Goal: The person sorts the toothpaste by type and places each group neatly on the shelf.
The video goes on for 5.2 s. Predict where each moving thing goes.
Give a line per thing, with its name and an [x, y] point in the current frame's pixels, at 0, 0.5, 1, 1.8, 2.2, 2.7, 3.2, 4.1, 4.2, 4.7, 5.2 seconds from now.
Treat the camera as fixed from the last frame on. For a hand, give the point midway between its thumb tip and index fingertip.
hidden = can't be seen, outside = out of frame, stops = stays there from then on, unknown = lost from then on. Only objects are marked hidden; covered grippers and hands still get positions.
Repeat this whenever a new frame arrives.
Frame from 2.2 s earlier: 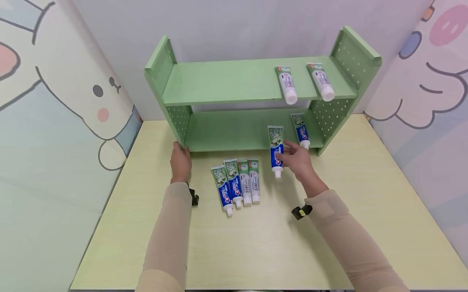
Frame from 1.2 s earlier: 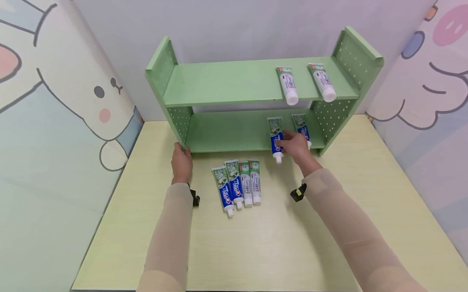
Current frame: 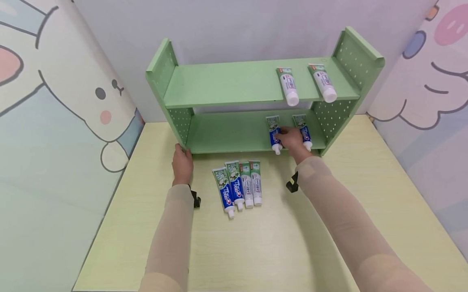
right hand: [280, 130] [279, 130] [280, 130] [281, 131] [283, 130] [284, 131] [282, 135] [277, 145] [276, 147] [271, 155] [268, 162]

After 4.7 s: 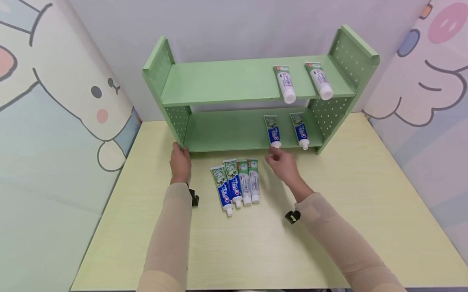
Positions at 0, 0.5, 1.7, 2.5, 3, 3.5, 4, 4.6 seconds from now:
right hand: [269, 153] [266, 160] [260, 177] [256, 183] stops

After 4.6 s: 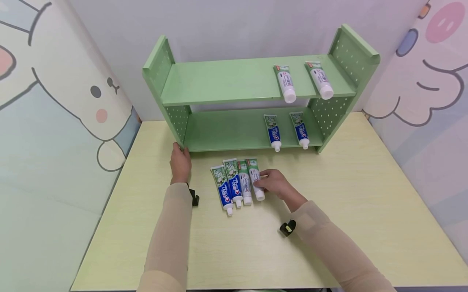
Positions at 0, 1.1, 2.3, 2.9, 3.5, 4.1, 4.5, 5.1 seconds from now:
white and green toothpaste tube: [255, 178] [253, 172] [252, 157] [251, 145] [251, 128] [248, 103] [250, 93] [251, 86]
right hand: [258, 182] [257, 175] [256, 162] [256, 151] [256, 133] [252, 106] [254, 96] [254, 86]

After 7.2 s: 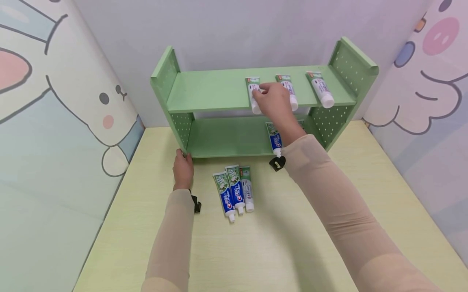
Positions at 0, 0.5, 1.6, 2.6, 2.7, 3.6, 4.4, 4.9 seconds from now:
right hand: [256, 85] [261, 86] [262, 106] [258, 133] [257, 135] [253, 155] [252, 171] [251, 178]

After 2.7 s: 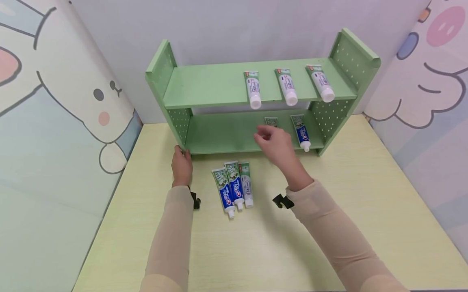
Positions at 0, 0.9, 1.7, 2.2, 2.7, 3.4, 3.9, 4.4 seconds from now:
right hand: [256, 132] [252, 152] [251, 168] [250, 174] [249, 187] stops

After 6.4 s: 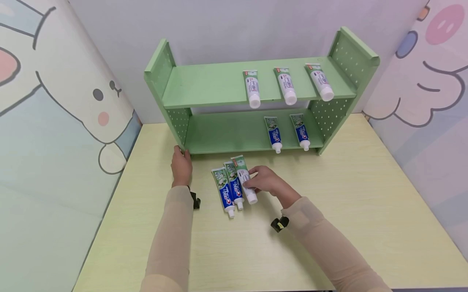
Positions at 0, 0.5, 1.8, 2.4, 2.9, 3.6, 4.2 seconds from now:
white and green toothpaste tube: [244, 179] [240, 176] [229, 165] [226, 156] [223, 146] [216, 123] [216, 105]
right hand: [246, 181] [241, 179] [231, 169] [229, 162] [226, 151] [218, 126] [217, 107]

